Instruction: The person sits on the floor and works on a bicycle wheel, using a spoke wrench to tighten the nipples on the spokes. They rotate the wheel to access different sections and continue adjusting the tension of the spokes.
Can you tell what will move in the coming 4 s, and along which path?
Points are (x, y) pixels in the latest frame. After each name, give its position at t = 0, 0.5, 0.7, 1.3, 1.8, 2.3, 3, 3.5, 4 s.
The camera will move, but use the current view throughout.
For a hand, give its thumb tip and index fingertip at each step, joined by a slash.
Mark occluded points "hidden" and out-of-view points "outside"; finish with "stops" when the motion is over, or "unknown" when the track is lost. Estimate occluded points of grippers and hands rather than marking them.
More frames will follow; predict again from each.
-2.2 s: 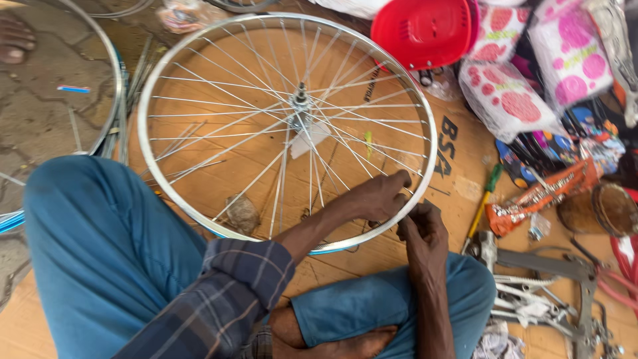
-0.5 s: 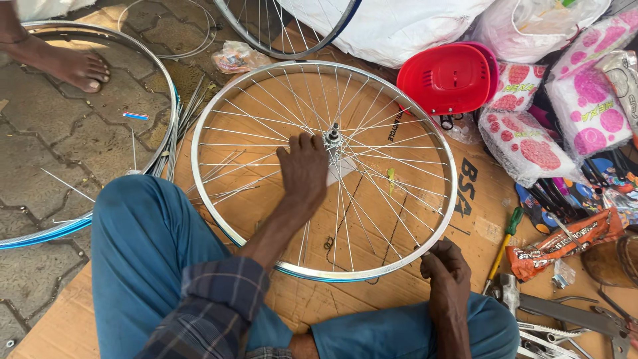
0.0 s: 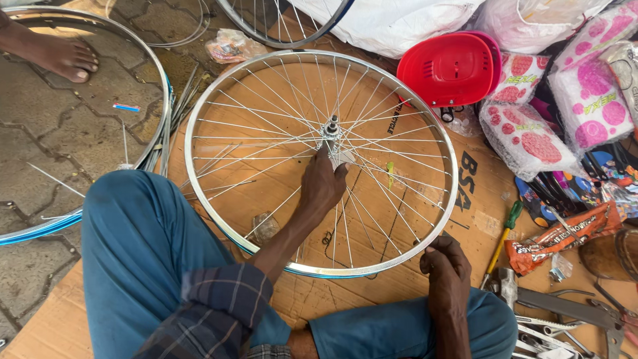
silver spoked bicycle wheel: (322, 161) (318, 162) (315, 166) (307, 160) (306, 162) (301, 159) stops
left hand: (347, 165)/(330, 145) (341, 163)/(338, 171) (345, 175)/(342, 175) (379, 215)/(357, 189) (401, 252)/(401, 248) (410, 227)/(420, 227) (411, 227)/(418, 221) stops
right hand: (430, 250)/(428, 243) (438, 227)/(434, 230) (451, 215)/(445, 210) (457, 213)/(443, 203) (458, 218)/(443, 206) (447, 249)/(441, 240) (443, 244)/(438, 243) (427, 246)/(431, 242) (425, 247)/(429, 244)

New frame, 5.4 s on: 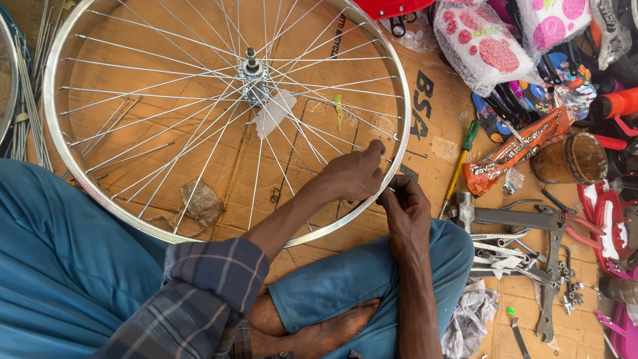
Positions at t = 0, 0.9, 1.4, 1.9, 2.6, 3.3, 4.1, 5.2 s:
left hand: (374, 170)/(371, 151) (372, 176)/(376, 147) (375, 211)/(341, 205) (383, 193)/(364, 190) (362, 177)/(368, 169) (358, 180)/(367, 172) (356, 179)/(367, 168) (365, 177)/(369, 157)
right hand: (384, 188)/(382, 184) (384, 190)/(383, 187) (385, 188)/(384, 186) (399, 183)/(399, 175) (384, 194)/(384, 190) (372, 195)/(383, 189) (373, 194)/(378, 190) (372, 197)/(369, 197)

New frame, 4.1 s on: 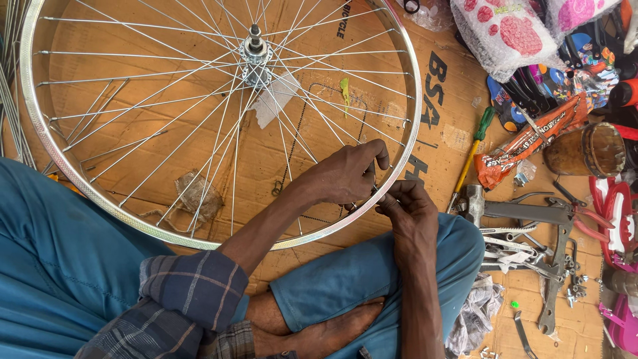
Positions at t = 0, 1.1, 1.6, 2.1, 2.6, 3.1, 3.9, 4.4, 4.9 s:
silver spoked bicycle wheel: (223, 85) (225, 89) (226, 88) (226, 88) (226, 85) (228, 86) (239, 86) (237, 84) (244, 82)
left hand: (364, 179)/(376, 166) (374, 176)/(378, 154) (376, 184)/(379, 154) (368, 185)/(378, 150) (380, 174)/(378, 143) (318, 134)/(319, 95) (277, 97)/(258, 60) (267, 74)/(260, 76) (325, 128)/(288, 108)
right hand: (382, 195)/(387, 190) (380, 198)/(377, 197) (381, 200)/(383, 192) (417, 189)/(413, 182) (390, 191)/(379, 200) (386, 189)/(380, 199) (388, 187)/(382, 197) (401, 169)/(394, 176) (425, 130)/(421, 140)

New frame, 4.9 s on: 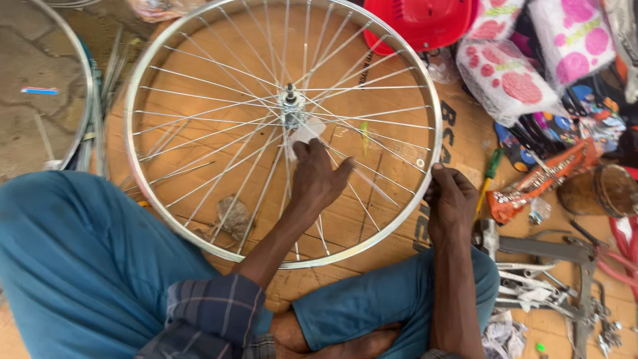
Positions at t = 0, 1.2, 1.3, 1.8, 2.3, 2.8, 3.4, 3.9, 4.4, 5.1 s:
silver spoked bicycle wheel: (284, 126) (268, 127) (267, 123) (268, 122) (266, 120) (269, 116) stops
left hand: (350, 162)/(319, 146) (391, 196)/(396, 187) (391, 196)/(396, 186) (388, 197)/(395, 188) (390, 209)/(392, 191) (397, 198)/(397, 187) (394, 200)/(398, 187) (394, 201)/(394, 187) (383, 202)/(387, 184) (409, 174)/(410, 165)
right hand: (436, 165)/(433, 173) (407, 216)/(411, 212) (404, 216)/(412, 213) (403, 215)/(409, 211) (394, 217)/(396, 211) (397, 215)/(395, 212) (397, 216)/(398, 210) (397, 214)/(400, 210) (522, 280)/(521, 275) (494, 322)/(493, 319)

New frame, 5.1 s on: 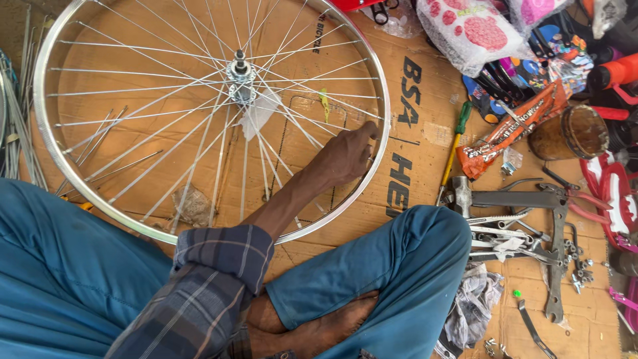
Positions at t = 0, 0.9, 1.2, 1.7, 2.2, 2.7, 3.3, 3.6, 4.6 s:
left hand: (373, 145)/(374, 135) (355, 169)/(355, 169) (356, 169)/(351, 171) (351, 170)/(345, 175) (353, 168)/(353, 166) (354, 169)/(357, 155) (355, 163)/(355, 149) (354, 163)/(355, 145) (353, 165)/(357, 139)
right hand: (469, 285)/(468, 282) (445, 192)/(449, 191) (383, 171)/(382, 164) (369, 184)/(374, 178) (363, 180)/(363, 178) (365, 176)/(362, 174) (364, 177)/(361, 178) (364, 178)/(361, 176) (370, 178)/(366, 171)

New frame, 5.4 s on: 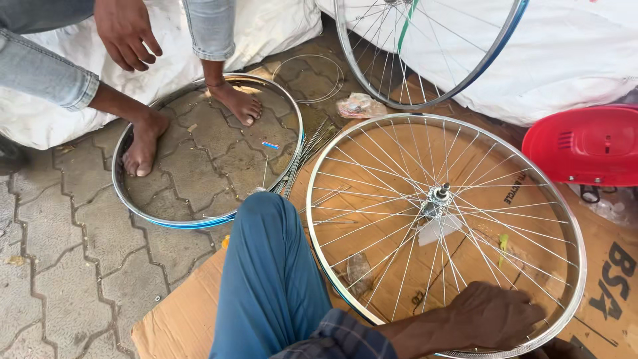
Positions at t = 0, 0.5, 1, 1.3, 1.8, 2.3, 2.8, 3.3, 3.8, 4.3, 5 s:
silver spoked bicycle wheel: (444, 231) (421, 230) (441, 214) (436, 212) (436, 212) (437, 213) (445, 213) stops
left hand: (520, 334)/(515, 323) outside/(519, 339) (553, 351)/(557, 325) (549, 337)/(552, 304) (561, 352)/(561, 318) (562, 335)/(552, 311) (561, 329)/(557, 330) (568, 339)/(564, 330) (582, 322)/(581, 314) (540, 334)/(542, 332) (530, 349)/(544, 335)

